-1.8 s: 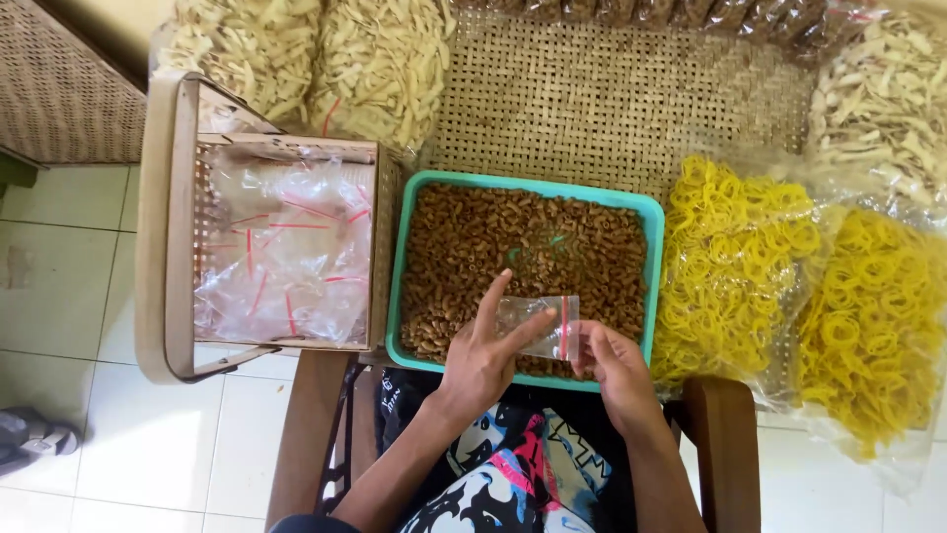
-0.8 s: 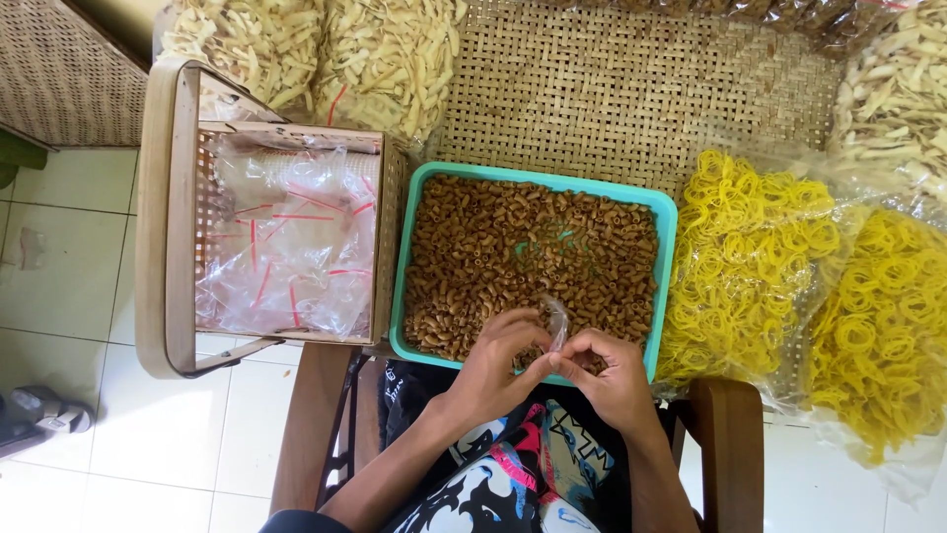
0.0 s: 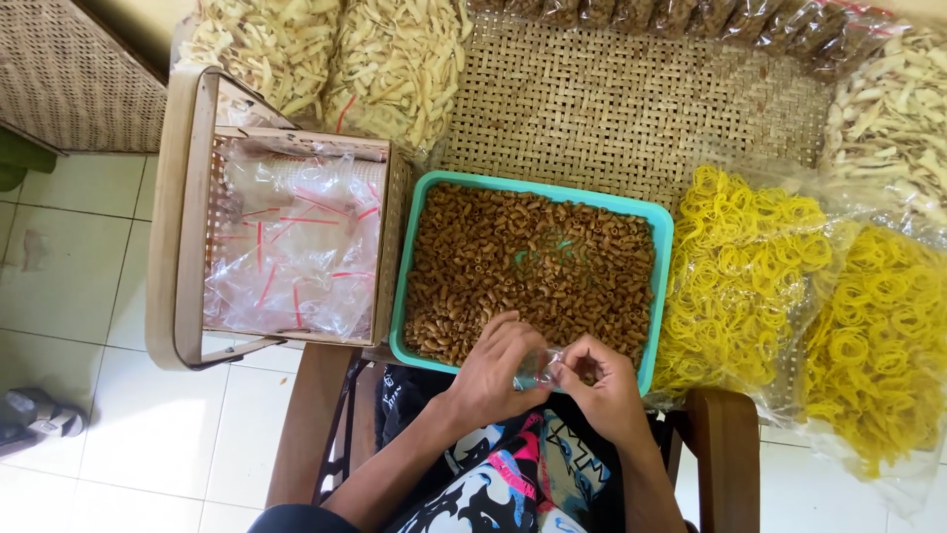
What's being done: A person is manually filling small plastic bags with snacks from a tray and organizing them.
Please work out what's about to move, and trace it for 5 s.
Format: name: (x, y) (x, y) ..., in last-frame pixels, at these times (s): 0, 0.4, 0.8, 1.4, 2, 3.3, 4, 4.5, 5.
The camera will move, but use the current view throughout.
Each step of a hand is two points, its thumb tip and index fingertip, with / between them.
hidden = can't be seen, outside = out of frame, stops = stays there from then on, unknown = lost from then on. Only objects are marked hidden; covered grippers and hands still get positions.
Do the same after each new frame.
small clear zip bag with red seal: (539, 369) (534, 358) (540, 387) (492, 344) (478, 337) (518, 330) (526, 337) stops
left hand: (550, 379)/(543, 353) (544, 369)/(536, 347) (555, 376)/(541, 370) (525, 351)/(495, 315) (513, 334)/(495, 327) (543, 336)/(526, 308) (550, 345)/(534, 321) stops
right hand: (552, 367)/(563, 378) (552, 379)/(549, 352) (518, 414)/(557, 411) (552, 355)/(562, 319) (510, 286)/(519, 257) (546, 315)/(546, 309) (551, 316)/(546, 308) (551, 314)/(565, 291) (553, 321)/(548, 305)

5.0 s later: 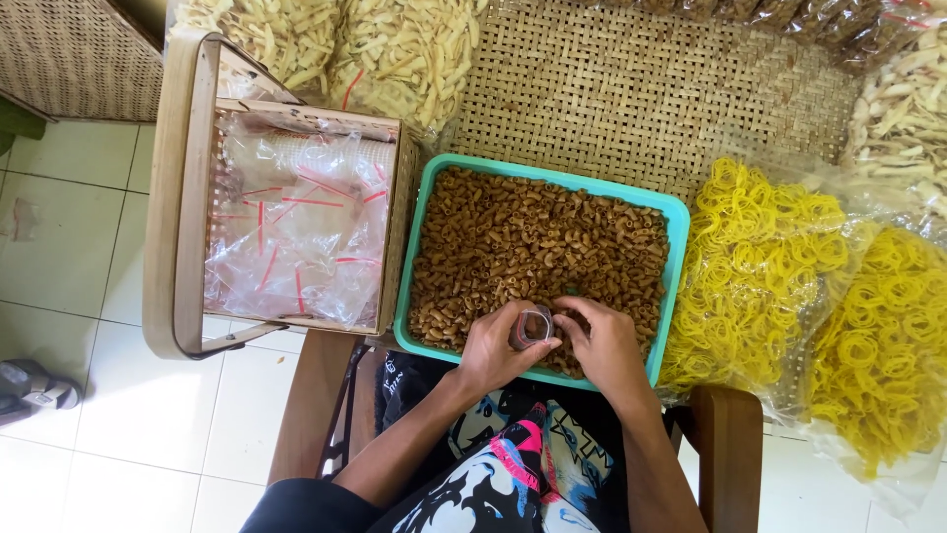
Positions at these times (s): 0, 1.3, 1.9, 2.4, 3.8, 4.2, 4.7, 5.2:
right hand: (561, 315)/(556, 299) (528, 325)/(538, 293) (564, 304)/(554, 294) (533, 342)/(531, 312) (538, 312)/(536, 286) (549, 308)/(539, 297) (537, 322)/(524, 303) (544, 316)/(537, 303)

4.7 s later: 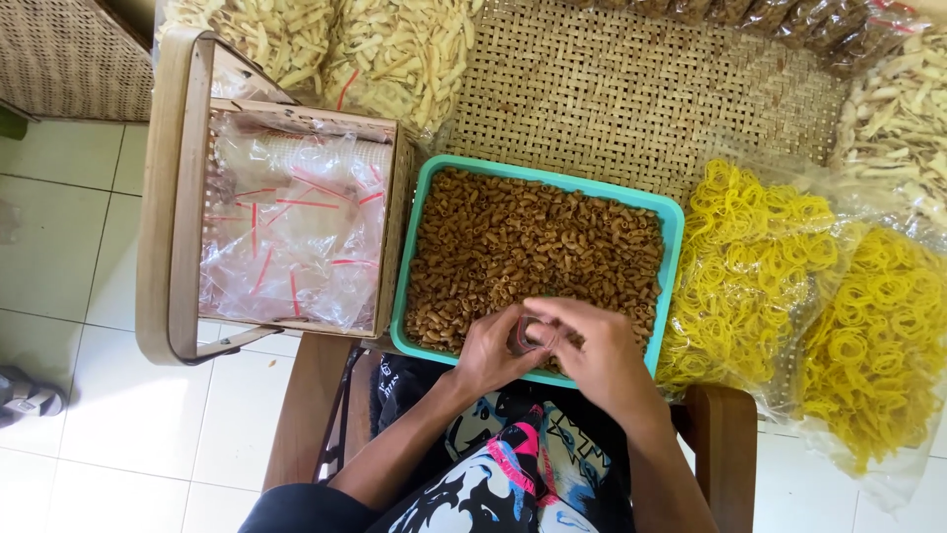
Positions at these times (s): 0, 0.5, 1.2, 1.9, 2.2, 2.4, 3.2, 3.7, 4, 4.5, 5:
right hand: (537, 324)/(524, 305) (543, 318)/(536, 305) (548, 330)/(542, 311) (539, 321)/(535, 303) (566, 305)/(557, 294) (552, 328)/(545, 317) (549, 310)/(545, 290) (575, 302)/(563, 292) (558, 306)/(542, 296) (543, 300)/(538, 286) (564, 312)/(557, 303)

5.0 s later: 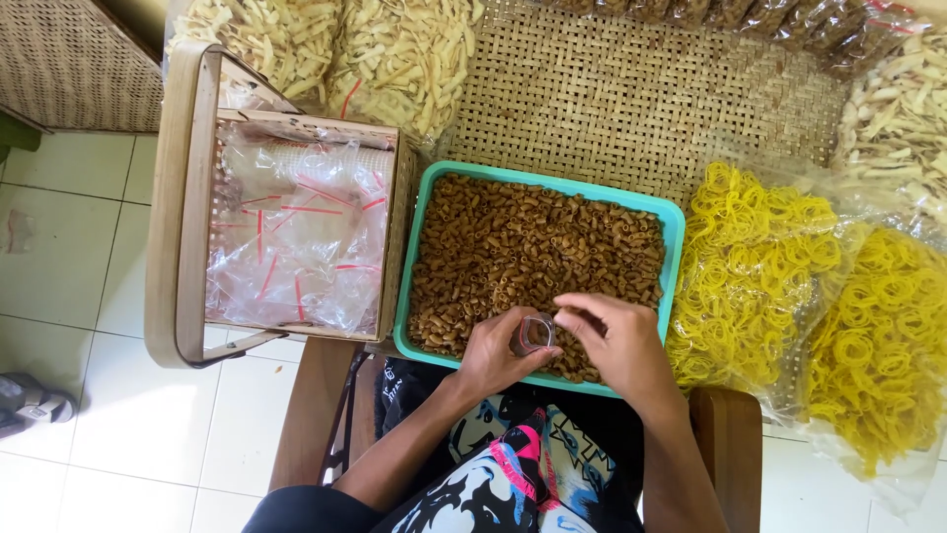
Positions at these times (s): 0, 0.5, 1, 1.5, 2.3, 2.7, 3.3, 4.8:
right hand: (563, 313)/(556, 304) (535, 305)/(537, 276) (561, 303)/(549, 293) (552, 334)/(544, 329) (548, 316)/(548, 293) (563, 306)/(556, 297) (535, 331)/(526, 308) (539, 338)/(531, 323)

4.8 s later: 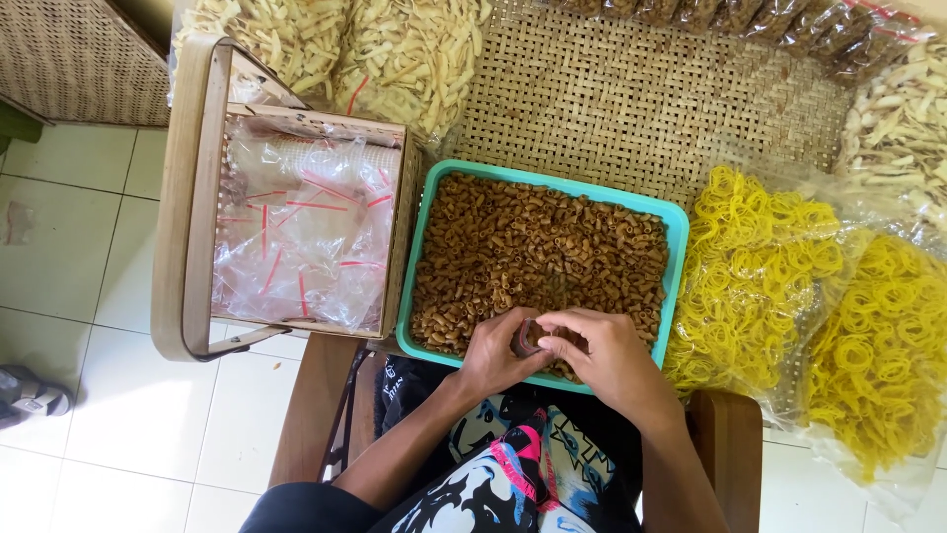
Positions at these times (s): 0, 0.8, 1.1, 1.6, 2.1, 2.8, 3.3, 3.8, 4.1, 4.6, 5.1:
right hand: (543, 338)/(535, 323) (549, 321)/(550, 307) (552, 320)/(545, 311) (545, 333)/(534, 319) (554, 307)/(559, 295) (557, 308)/(552, 301) (546, 316)/(550, 283) (559, 307)/(552, 294) (541, 331)/(535, 312) (549, 315)/(543, 304) (538, 322)/(534, 310)

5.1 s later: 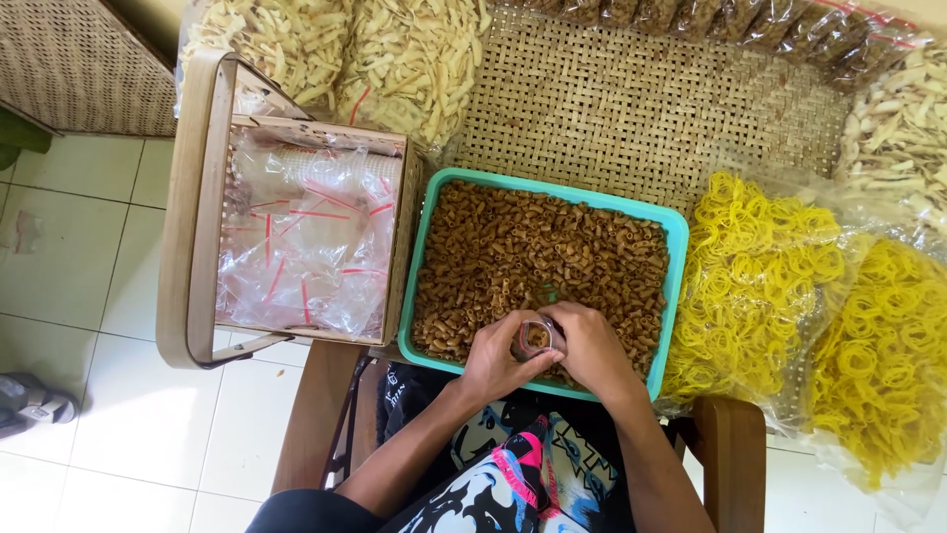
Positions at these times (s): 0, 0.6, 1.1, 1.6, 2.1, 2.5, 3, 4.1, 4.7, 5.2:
right hand: (539, 329)/(535, 317) (546, 337)/(535, 320) (545, 316)/(548, 297) (552, 310)/(549, 298) (554, 313)/(558, 299) (547, 323)/(540, 309) (560, 311)/(555, 301) (544, 323)/(537, 315) (547, 316)/(540, 308) (538, 318)/(530, 307)

